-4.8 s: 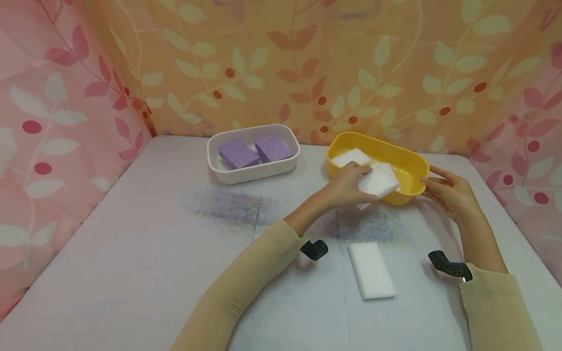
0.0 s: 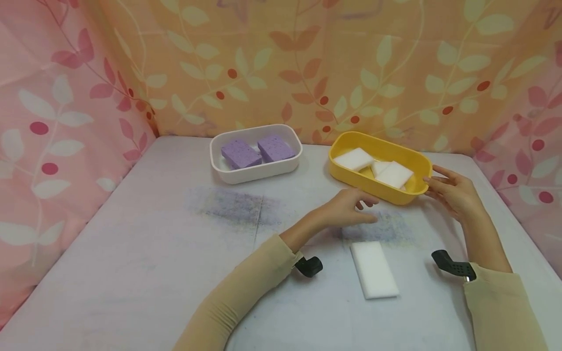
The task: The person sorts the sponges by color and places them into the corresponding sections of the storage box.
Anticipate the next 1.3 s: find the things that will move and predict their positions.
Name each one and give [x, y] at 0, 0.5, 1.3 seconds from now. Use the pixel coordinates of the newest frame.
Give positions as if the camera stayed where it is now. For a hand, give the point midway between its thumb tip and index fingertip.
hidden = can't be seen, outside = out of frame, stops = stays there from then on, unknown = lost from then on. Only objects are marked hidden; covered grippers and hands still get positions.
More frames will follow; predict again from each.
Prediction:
left hand: [378, 212] [380, 228] [374, 250]

